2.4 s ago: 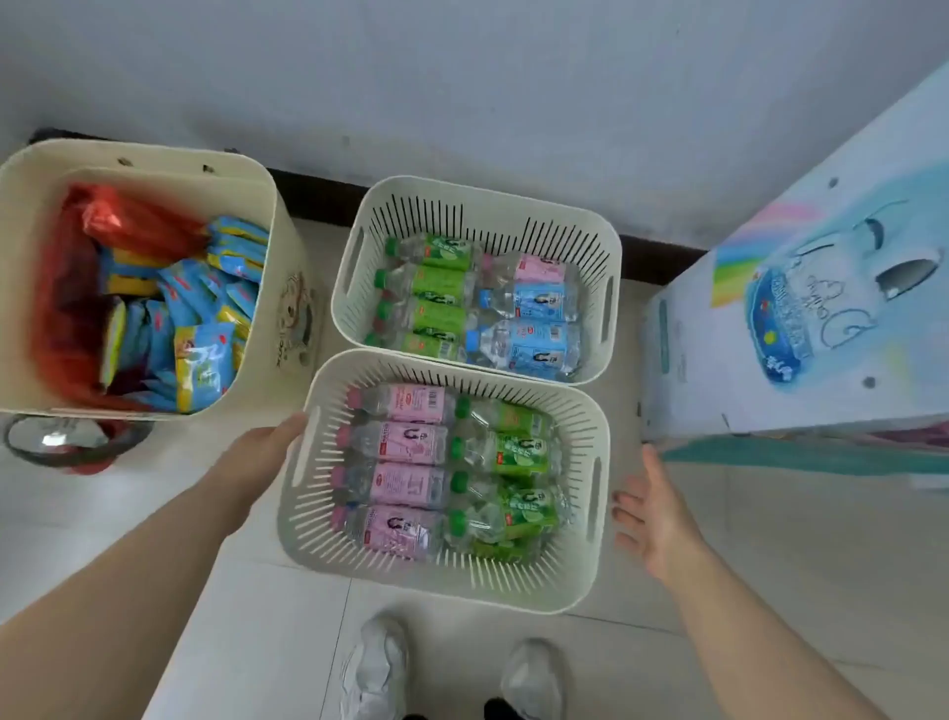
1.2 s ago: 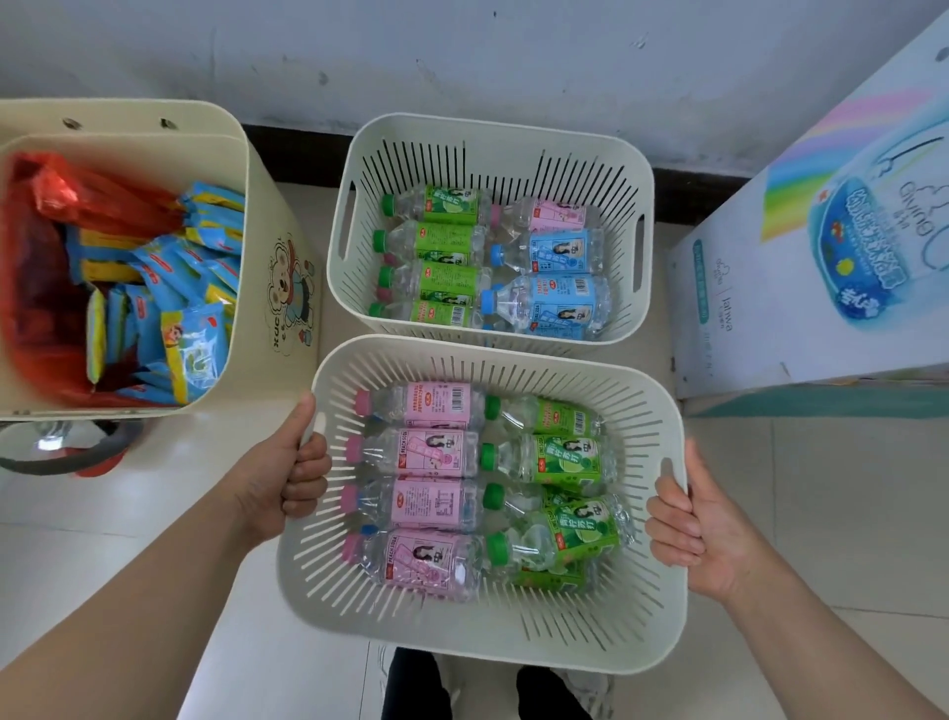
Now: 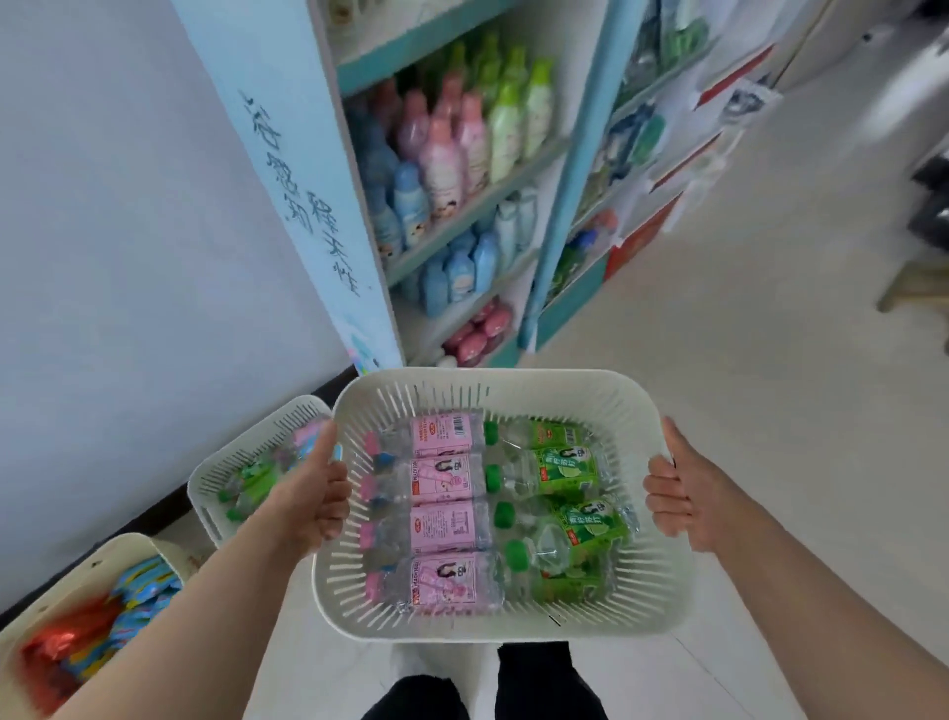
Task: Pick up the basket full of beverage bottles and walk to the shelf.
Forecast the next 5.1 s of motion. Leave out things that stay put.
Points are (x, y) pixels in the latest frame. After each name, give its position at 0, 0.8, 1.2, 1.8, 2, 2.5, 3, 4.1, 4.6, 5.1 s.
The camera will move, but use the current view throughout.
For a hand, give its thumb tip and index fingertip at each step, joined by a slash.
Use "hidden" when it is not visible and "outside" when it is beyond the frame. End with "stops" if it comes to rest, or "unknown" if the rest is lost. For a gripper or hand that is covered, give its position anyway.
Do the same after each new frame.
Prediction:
white basket of pink and green bottles: (501, 505) (935, 362) outside outside outside outside outside outside outside outside
left hand: (338, 421)/(319, 477) (792, 221)/(770, 255) (925, 142)/(887, 161) outside outside outside outside outside outside outside
right hand: (660, 417)/(679, 477) outside outside outside outside outside outside outside outside outside

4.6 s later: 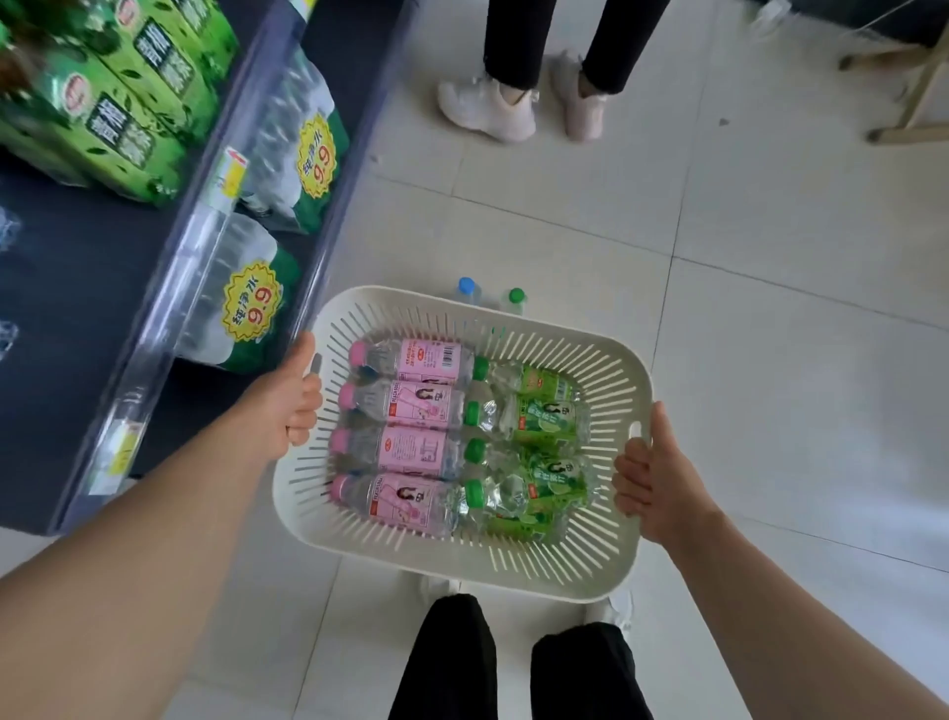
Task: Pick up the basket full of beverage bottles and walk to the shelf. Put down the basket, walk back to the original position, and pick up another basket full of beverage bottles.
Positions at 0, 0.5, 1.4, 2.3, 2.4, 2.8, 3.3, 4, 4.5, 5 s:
white basket of pink and green bottles: (464, 441) (447, 451) (461, 449) (461, 449) (461, 449) hidden hidden hidden hidden hidden
left hand: (320, 326)/(296, 384) (317, 346)/(291, 400) (342, 379)/(326, 355) unknown
right hand: (652, 401)/(656, 464) (622, 426)/(620, 483) (616, 446)/(631, 423) unknown

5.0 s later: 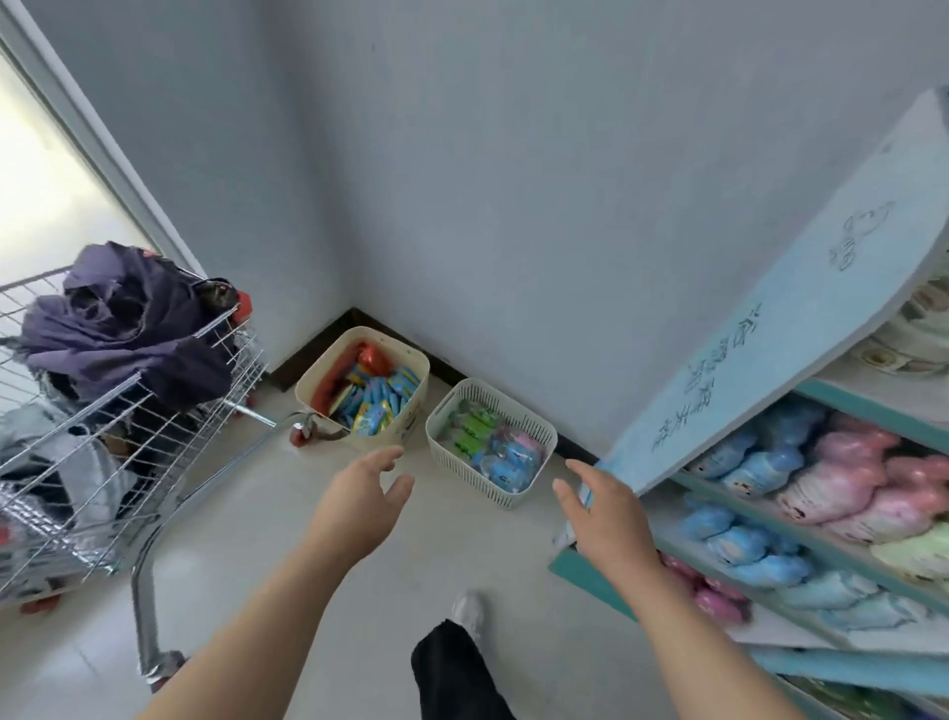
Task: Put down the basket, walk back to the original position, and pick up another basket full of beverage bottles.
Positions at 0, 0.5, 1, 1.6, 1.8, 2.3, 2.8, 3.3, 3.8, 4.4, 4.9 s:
white basket of green and blue bottles: (491, 441) (491, 441) (491, 441) (491, 441) (487, 439) (487, 437) (481, 440) (469, 425) (463, 402) (517, 598) outside
left hand: (410, 470)/(402, 444) (430, 346)/(427, 338) (456, 355)/(454, 355) (457, 389)/(446, 396) (458, 386)/(447, 403) (462, 382)/(448, 395) (459, 379)/(444, 391) (453, 347)/(433, 359) (460, 289)/(429, 300) (574, 406)/(520, 407) outside
right hand: (557, 480)/(566, 461) (531, 379)/(540, 376) (532, 390)/(541, 397) (551, 442)/(546, 457) (556, 443)/(536, 457) (555, 444)/(544, 459) (551, 450)/(538, 464) (553, 445)/(536, 464) (579, 452)/(545, 480) outside outside

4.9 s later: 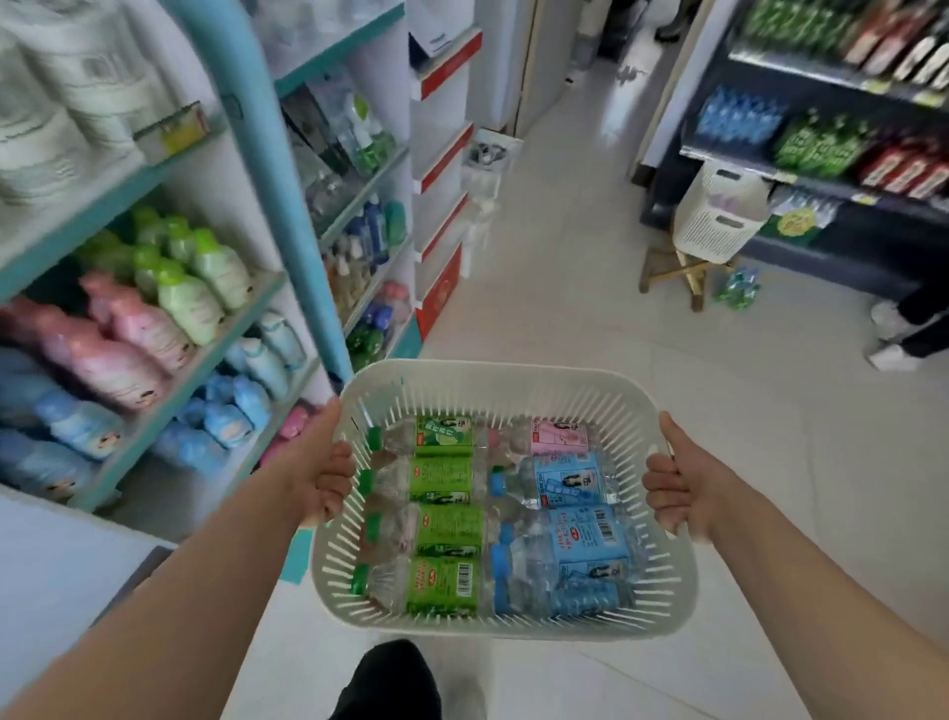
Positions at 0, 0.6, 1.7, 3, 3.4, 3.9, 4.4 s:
white basket of green and blue bottles: (503, 500) (646, 272) (768, 164) (732, 267) (713, 285) (705, 293) (703, 292)
left hand: (342, 396)/(323, 453) (565, 184)/(539, 205) (714, 122)/(696, 131) (692, 238)/(683, 245) (676, 257)/(671, 265) (671, 264)/(663, 274) (672, 265)/(674, 269)
right hand: (654, 412)/(682, 471) (787, 298)/(791, 331) (856, 195)/(854, 204) (781, 284)/(782, 293) (758, 299)/(758, 308) (750, 305)/(750, 316) (749, 304)/(742, 314)

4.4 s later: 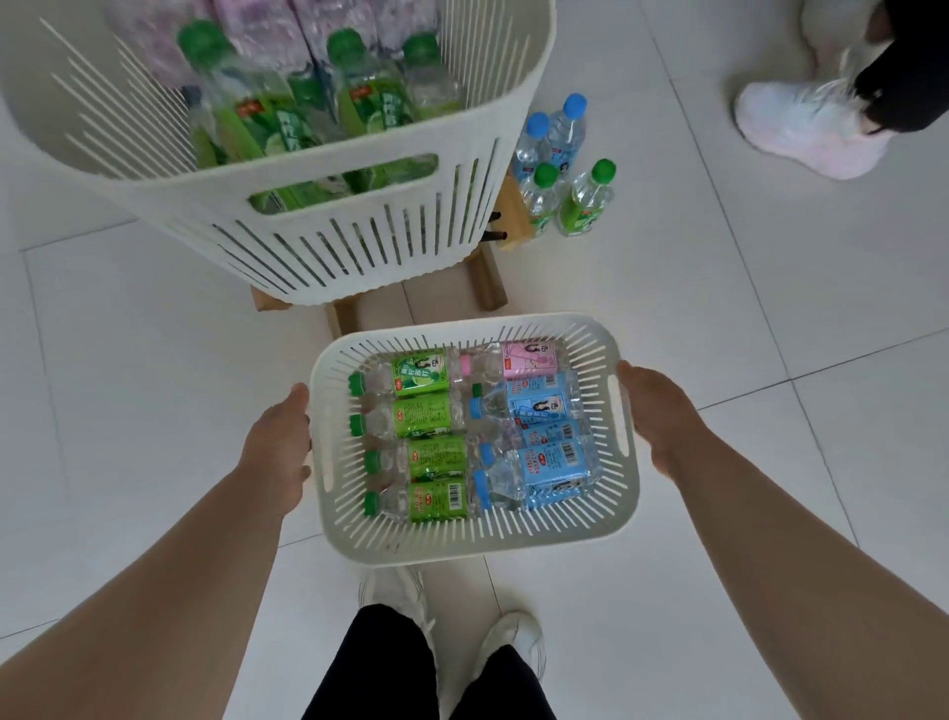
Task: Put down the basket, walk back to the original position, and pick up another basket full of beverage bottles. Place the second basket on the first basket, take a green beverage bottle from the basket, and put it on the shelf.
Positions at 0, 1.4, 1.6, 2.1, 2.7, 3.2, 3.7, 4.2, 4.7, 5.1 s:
green-label beverage bottle: (255, 119) (255, 119) (255, 119) (257, 118) (298, 123) outside outside hidden hidden hidden
green-label beverage bottle: (371, 101) (371, 101) (371, 101) (371, 97) (392, 145) (379, 150) outside hidden hidden hidden

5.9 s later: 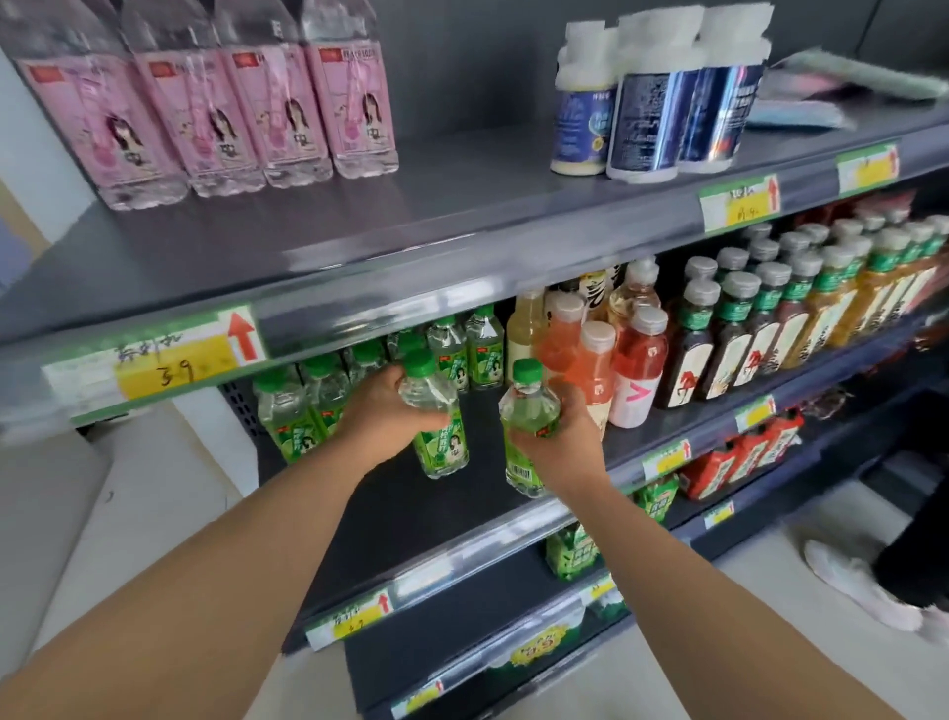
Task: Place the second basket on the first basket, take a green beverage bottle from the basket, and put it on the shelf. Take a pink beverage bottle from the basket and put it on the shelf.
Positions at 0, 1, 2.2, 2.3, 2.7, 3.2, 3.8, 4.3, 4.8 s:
green-label beverage bottle: (433, 416) (457, 378) (455, 374) (455, 374) (455, 374) (455, 374) hidden hidden hidden
green-label beverage bottle: (529, 428) (509, 383) (494, 365) (494, 365) (494, 365) (494, 365) hidden hidden hidden
left hand: (452, 425)/(416, 380) (467, 377)/(455, 321) (442, 391)/(434, 346) (439, 426)/(428, 377) (444, 702)/(439, 622) outside outside outside outside
right hand: (511, 429)/(542, 388) (496, 379)/(520, 363) (487, 419)/(510, 378) (495, 456)/(522, 407) outside/(625, 666) outside outside outside outside

